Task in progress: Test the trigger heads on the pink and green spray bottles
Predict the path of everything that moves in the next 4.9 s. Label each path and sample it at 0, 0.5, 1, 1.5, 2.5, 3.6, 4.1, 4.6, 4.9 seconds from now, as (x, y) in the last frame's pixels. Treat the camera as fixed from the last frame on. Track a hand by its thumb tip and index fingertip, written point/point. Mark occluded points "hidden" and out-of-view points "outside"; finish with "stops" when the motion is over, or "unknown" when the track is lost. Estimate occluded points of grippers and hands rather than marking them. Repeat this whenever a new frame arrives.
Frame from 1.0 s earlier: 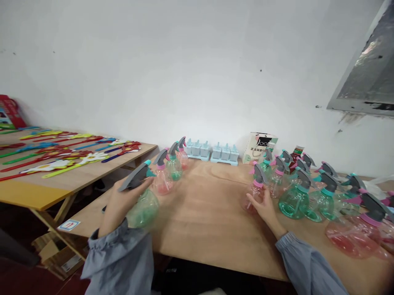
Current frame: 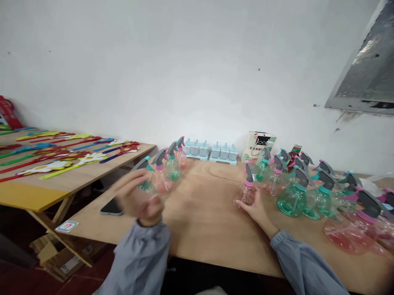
pink spray bottle: (246, 190) (228, 196) (221, 195) (217, 203) (221, 195) (202, 159) stops
green spray bottle: (292, 197) (292, 197) (284, 196) (253, 190) (252, 190) (248, 191) (246, 191) (219, 198) (216, 199)
right hand: (237, 201)/(249, 185) (241, 203)/(251, 185) (279, 190)/(300, 185) (253, 186)/(260, 180) (250, 189)/(259, 180) (246, 192)/(254, 181) (243, 193)/(252, 181) (238, 194)/(244, 179) (274, 180)/(288, 176)

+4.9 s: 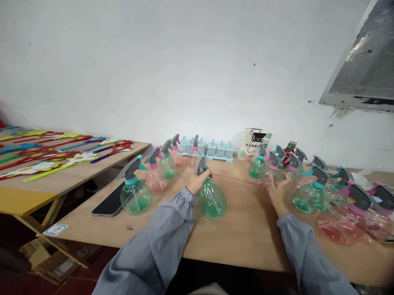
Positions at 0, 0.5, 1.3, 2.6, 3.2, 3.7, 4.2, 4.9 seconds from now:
green spray bottle: (211, 196) (211, 199) (197, 193) (190, 163) stops
pink spray bottle: (271, 175) (269, 173) (263, 177) (246, 183) (225, 192) (209, 194) (207, 200) (207, 197)
green spray bottle: (257, 164) (257, 164) (257, 164) (257, 164) (257, 164) (258, 164) (254, 173) (247, 186)
left hand: (213, 171)/(210, 171) (216, 173)/(215, 172) (207, 168)/(207, 170) (196, 156)/(186, 153) (232, 181)/(226, 168) (218, 173)/(216, 170) (214, 172)/(212, 176) (210, 171)/(207, 174)
right hand: (270, 175)/(283, 172) (261, 178)/(278, 175) (255, 182)/(271, 177) (239, 189)/(251, 178) (218, 205)/(228, 189) (252, 167)/(269, 165) (248, 178)/(263, 171) (242, 193)/(253, 183)

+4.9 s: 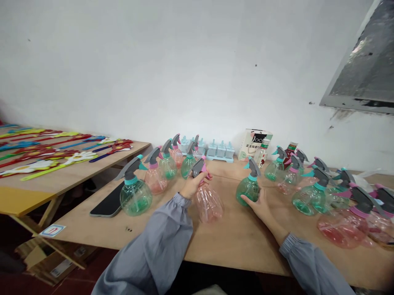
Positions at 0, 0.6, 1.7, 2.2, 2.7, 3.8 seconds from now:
pink spray bottle: (208, 198) (186, 189) (182, 179) stops
green spray bottle: (248, 188) (248, 188) (239, 194) (216, 201) (211, 202) (211, 204)
pink spray bottle: (344, 224) (344, 224) (344, 224) (344, 224) (314, 219) (252, 193)
left hand: (212, 172)/(208, 175) (196, 169)/(192, 171) (241, 195)/(227, 168) (224, 185)/(222, 173) (222, 179)/(221, 174) (220, 178)/(217, 178)
right hand: (242, 194)/(254, 184) (243, 195)/(254, 185) (231, 205)/(243, 190) unknown

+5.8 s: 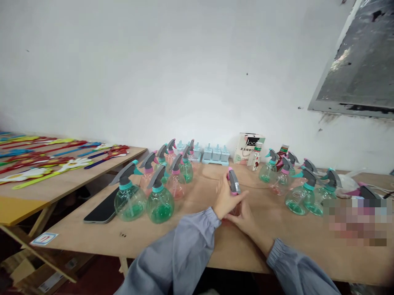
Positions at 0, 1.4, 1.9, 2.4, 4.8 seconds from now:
pink spray bottle: (233, 201) hidden (206, 200) (208, 198) (211, 153)
green spray bottle: (301, 196) (268, 194) hidden hidden (207, 205)

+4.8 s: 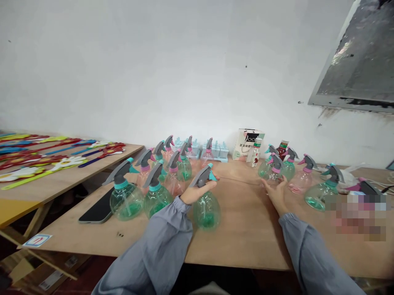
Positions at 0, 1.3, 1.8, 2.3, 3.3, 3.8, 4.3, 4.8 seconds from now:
green spray bottle: (207, 205) (204, 179) (205, 167) stops
pink spray bottle: hidden (251, 188) (249, 189) (229, 197) (205, 201) stops
green spray bottle: (267, 165) (267, 165) (267, 165) (267, 165) (262, 195) stops
left hand: (216, 180)/(215, 183) (211, 167)/(207, 167) (210, 155)/(204, 154) (237, 188)/(224, 169) (217, 181)/(216, 176) (214, 178)/(212, 177) stops

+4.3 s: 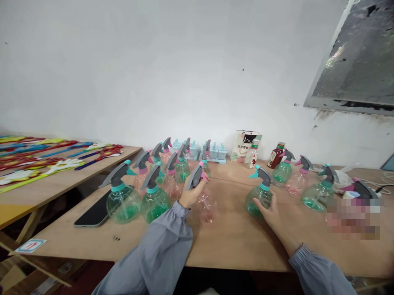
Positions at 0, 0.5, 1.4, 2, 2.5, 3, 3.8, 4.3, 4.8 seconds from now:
pink spray bottle: (204, 203) (203, 202) (201, 183) (204, 170) stops
green spray bottle: (259, 197) (258, 197) (257, 198) (232, 212) (215, 215) (207, 214) (207, 213) (203, 213) (198, 213)
pink spray bottle: (353, 212) (353, 212) (353, 212) (353, 212) (308, 207) (276, 204) (268, 198) stops
left hand: (209, 177)/(207, 180) (210, 179)/(209, 180) (207, 171)/(196, 163) (249, 203)/(240, 179) (228, 200)/(225, 182) (218, 189)/(218, 183) (208, 183)/(210, 184) (210, 185)/(210, 188) (213, 191)/(209, 182)
right hand: (253, 198)/(263, 189) (253, 198)/(263, 189) (256, 199)/(262, 189) (232, 232)/(237, 204) unknown

